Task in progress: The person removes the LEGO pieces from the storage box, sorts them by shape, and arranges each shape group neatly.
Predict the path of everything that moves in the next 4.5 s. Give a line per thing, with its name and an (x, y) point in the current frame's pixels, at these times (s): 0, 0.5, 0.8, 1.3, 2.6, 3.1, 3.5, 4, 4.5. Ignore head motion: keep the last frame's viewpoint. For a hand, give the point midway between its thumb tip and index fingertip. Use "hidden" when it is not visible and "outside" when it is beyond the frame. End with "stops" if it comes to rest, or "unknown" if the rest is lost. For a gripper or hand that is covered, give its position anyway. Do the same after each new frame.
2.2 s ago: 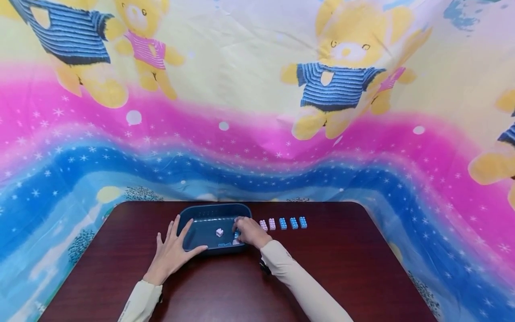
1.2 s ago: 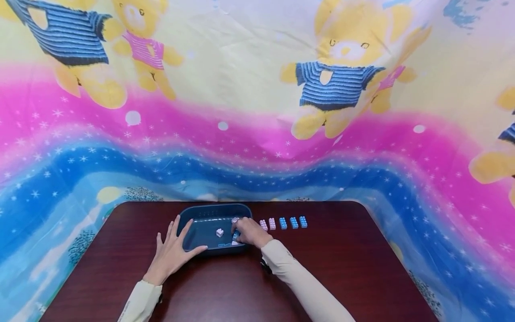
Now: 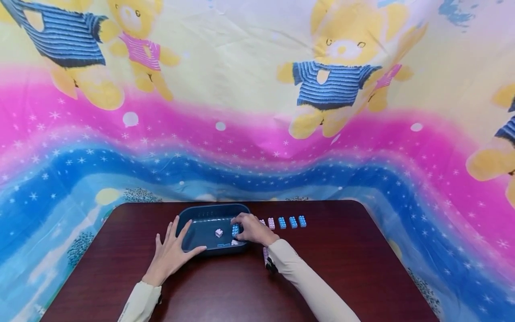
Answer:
blue LEGO brick: (235, 230) (241, 223) (251, 219) (271, 220) (312, 220) stops
right hand: (234, 231) (241, 223) (250, 219) (272, 220) (315, 220) (315, 220) (316, 217) (304, 214) (279, 213)

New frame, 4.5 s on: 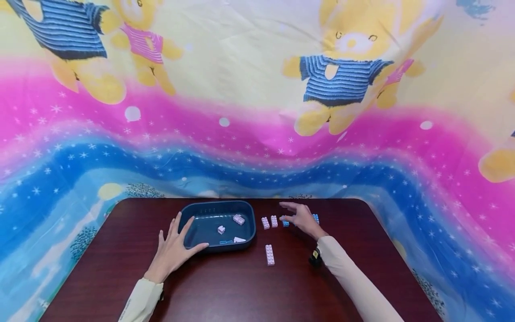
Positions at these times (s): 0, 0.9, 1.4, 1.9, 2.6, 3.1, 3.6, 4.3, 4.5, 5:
right hand: (283, 212) (247, 215) (237, 218) (236, 220) (238, 222) (236, 222) (235, 221) (234, 225) (236, 224) (239, 222)

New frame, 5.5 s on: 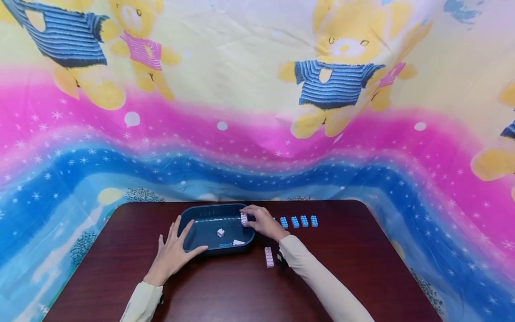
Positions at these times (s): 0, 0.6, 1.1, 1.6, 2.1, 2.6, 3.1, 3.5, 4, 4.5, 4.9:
pink rectangular LEGO brick: (244, 218) (261, 214) (284, 215) (305, 217) (320, 218) stops
right hand: (244, 218) (261, 214) (284, 216) (306, 217) (322, 218) (325, 222) (326, 222) (325, 219) (309, 213) (281, 213) (261, 215)

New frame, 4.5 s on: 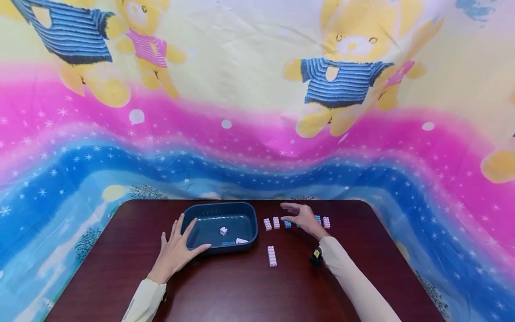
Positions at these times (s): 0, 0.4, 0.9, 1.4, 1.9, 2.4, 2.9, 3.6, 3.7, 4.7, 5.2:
small square pink LEGO brick: (224, 230) (224, 230) (224, 230) (224, 230) (223, 230) (223, 231) (223, 232) (222, 230) (222, 230) (236, 227) (250, 220)
right hand: (284, 212) (264, 214) (245, 217) (231, 222) (221, 231) (222, 234) (222, 235) (222, 233) (222, 233) (235, 228) (249, 221)

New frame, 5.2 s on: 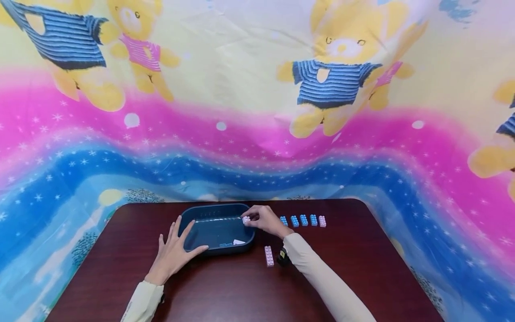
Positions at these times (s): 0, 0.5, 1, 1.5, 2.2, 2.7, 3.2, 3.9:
small square pink LEGO brick: (246, 220) (263, 222) (270, 231) (269, 236) stops
right hand: (246, 222) (263, 223) (270, 233) (270, 239) (270, 238) (271, 237) (269, 230) (248, 221)

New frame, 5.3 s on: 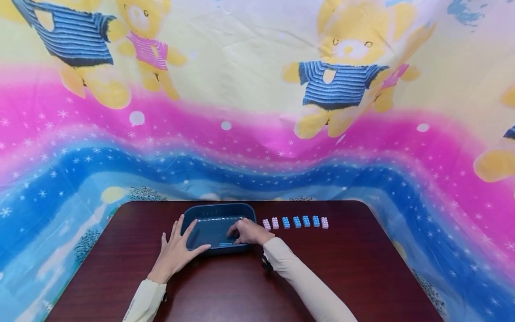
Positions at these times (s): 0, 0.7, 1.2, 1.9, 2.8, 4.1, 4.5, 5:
pink rectangular LEGO brick: (238, 241) (238, 241) (239, 241) (238, 240) (235, 235) (240, 223) (247, 219) (265, 216)
right hand: (232, 242) (233, 244) (236, 244) (235, 243) (232, 238) (239, 224) (246, 219) (264, 216)

